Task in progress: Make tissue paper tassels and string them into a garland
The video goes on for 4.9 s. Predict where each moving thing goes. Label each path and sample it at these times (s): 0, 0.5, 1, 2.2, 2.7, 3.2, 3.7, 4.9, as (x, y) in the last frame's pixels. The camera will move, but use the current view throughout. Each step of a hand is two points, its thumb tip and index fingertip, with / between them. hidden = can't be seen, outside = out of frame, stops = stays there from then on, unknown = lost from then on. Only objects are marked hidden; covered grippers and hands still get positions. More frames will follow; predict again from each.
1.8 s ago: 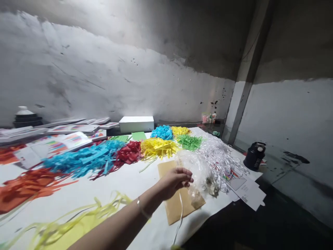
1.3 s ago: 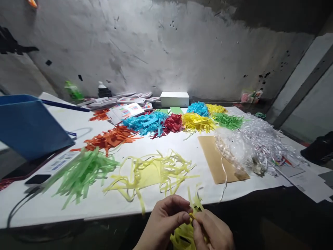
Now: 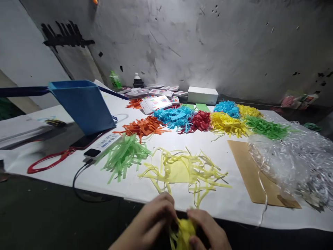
yellow tissue paper tassel: (183, 233) (116, 147) stops
yellow fringed tissue sheet: (180, 171) (180, 169) (187, 180) (186, 184) (182, 182) (181, 179) (185, 192) (184, 193)
left hand: (167, 214)/(172, 224) (166, 166)/(173, 167) (183, 201)/(187, 183) (180, 184)/(182, 184) (172, 178)/(176, 181) (172, 176)/(174, 179) (177, 193)/(181, 197) (180, 193)/(183, 195)

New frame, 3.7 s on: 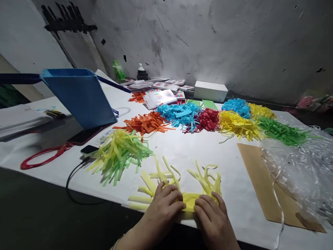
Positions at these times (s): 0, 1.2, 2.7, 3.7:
yellow fringed tissue sheet: (190, 203) (189, 205) (193, 221) (191, 219)
left hand: (181, 203)/(185, 208) (185, 203)/(187, 206) (186, 218)/(185, 225) (184, 216)/(186, 225)
right hand: (201, 212)/(192, 210) (197, 210)/(193, 202) (205, 227)/(199, 230) (201, 229)/(193, 221)

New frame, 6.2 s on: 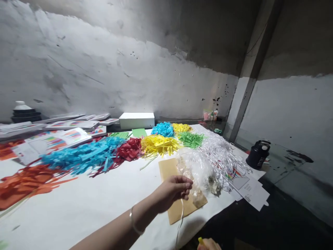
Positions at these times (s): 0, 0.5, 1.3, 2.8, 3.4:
left hand: (195, 186)/(192, 186) outside outside outside outside

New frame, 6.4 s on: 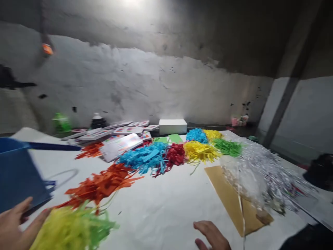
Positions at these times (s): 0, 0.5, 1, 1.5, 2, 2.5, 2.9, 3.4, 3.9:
stack of pink fringed tissue sheets: hidden hidden hidden (184, 151) (183, 150) (189, 172) (190, 193) (191, 197) (192, 198)
pile of dark red fringed tissue: (175, 155) (175, 155) (174, 152) (167, 152) (171, 157) stops

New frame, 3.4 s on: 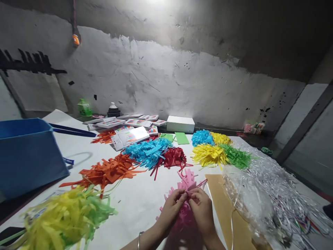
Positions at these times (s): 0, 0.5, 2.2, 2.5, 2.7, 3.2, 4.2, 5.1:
pink fringed tissue sheet: hidden hidden hidden (208, 212) (200, 239) (194, 247) (177, 249) outside
stack of pink fringed tissue sheets: (185, 203) (186, 204) (191, 155) stops
left hand: (188, 193)/(190, 193) (182, 201)/(186, 201) (202, 175)/(202, 165) (203, 209)/(210, 212) outside/(202, 235) (194, 239)/outside outside outside
right hand: (190, 196)/(186, 199) (191, 196)/(187, 191) unknown

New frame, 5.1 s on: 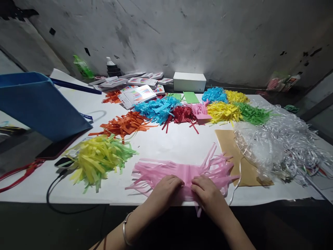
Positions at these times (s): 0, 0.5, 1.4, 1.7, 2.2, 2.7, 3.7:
left hand: (177, 188)/(183, 187) (180, 172)/(180, 176) (184, 177)/(185, 180) (178, 180)/(179, 183) (178, 174)/(177, 177) (183, 177)/(185, 179) (176, 180)/(176, 183)
right hand: (196, 190)/(190, 190) (198, 175)/(200, 182) (191, 181)/(187, 179) (198, 184)/(194, 184) (193, 178)/(191, 179) (189, 178)/(187, 181) (198, 181)/(198, 186)

